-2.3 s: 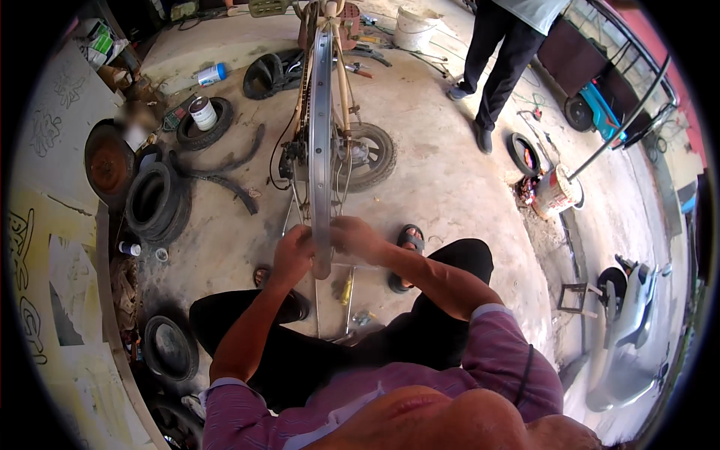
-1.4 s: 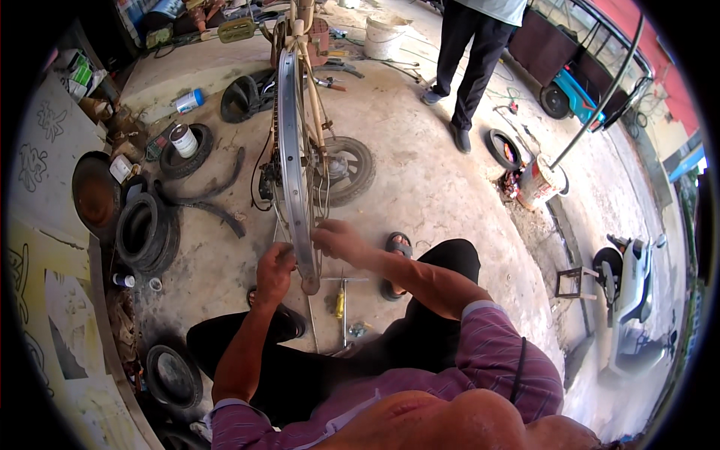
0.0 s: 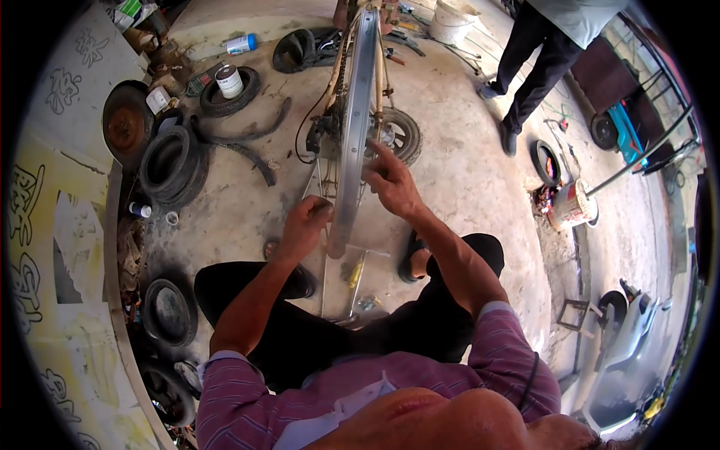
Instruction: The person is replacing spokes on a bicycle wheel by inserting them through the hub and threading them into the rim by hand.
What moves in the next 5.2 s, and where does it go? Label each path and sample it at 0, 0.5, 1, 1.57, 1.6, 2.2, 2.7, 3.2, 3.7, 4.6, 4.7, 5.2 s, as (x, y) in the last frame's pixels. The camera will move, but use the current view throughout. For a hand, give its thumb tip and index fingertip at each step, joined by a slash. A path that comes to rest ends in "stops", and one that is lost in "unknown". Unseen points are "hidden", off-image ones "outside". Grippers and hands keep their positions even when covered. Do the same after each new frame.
silver spoked bicycle wheel: (356, 128) (355, 129) (355, 128) (363, 143) (364, 138) (370, 127) (371, 123) (371, 123) (365, 125) stops
left hand: (329, 209)/(330, 209) (325, 206)/(327, 204) (320, 202)/(321, 201) (330, 224)/(320, 219) (331, 225)/(320, 220) stops
right hand: (367, 174)/(370, 142) (370, 177)/(365, 143) (378, 223)/(368, 203) (379, 213)/(377, 198) (379, 213)/(378, 199) (385, 211)/(380, 200) (380, 211)/(377, 197) (377, 208)/(376, 195) (368, 205)/(368, 192) (374, 195)/(373, 172) (373, 195)/(372, 172) (372, 202)/(370, 176)

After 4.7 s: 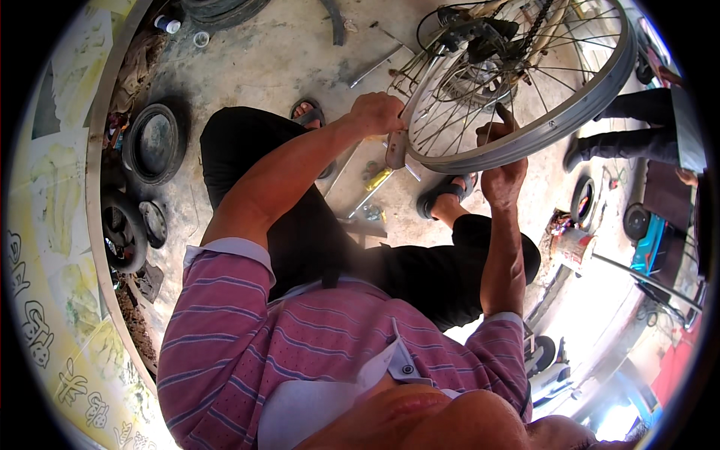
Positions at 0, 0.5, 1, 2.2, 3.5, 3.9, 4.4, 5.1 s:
right hand: (485, 139)/(495, 113) (475, 142)/(486, 114) (466, 141)/(472, 117) (468, 138)/(473, 126) (473, 135)/(481, 124) (475, 137)/(482, 120) (473, 138)/(485, 117) (460, 142)/(466, 127)

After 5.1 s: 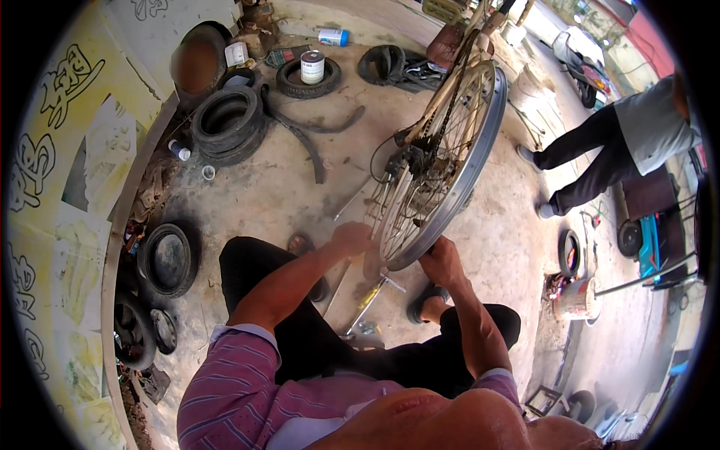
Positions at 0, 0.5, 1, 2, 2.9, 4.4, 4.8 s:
left hand: (376, 245)/(364, 241) (376, 244)/(365, 239) (374, 194)/(366, 201) (362, 161)/(368, 173) (369, 245)/(363, 237) (378, 245)/(367, 239) (378, 246)/(368, 239)
right hand: (416, 245)/(419, 233) (421, 241)/(425, 233) (428, 238)/(431, 220) (434, 227)/(439, 210) (426, 233)/(429, 217) stops

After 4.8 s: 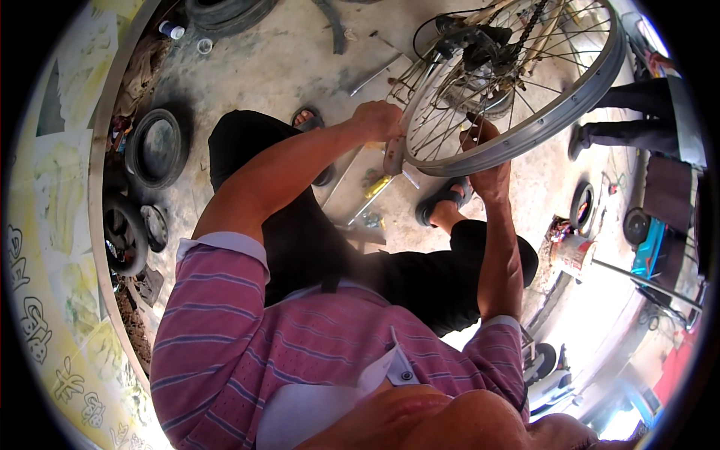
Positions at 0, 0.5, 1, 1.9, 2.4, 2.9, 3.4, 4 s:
right hand: (465, 137)/(473, 119) (461, 136)/(469, 118) (461, 140)/(468, 121) (469, 134)/(476, 115) (473, 133)/(488, 110) (462, 138)/(475, 111) (464, 133)/(472, 115) (472, 135)/(480, 118)

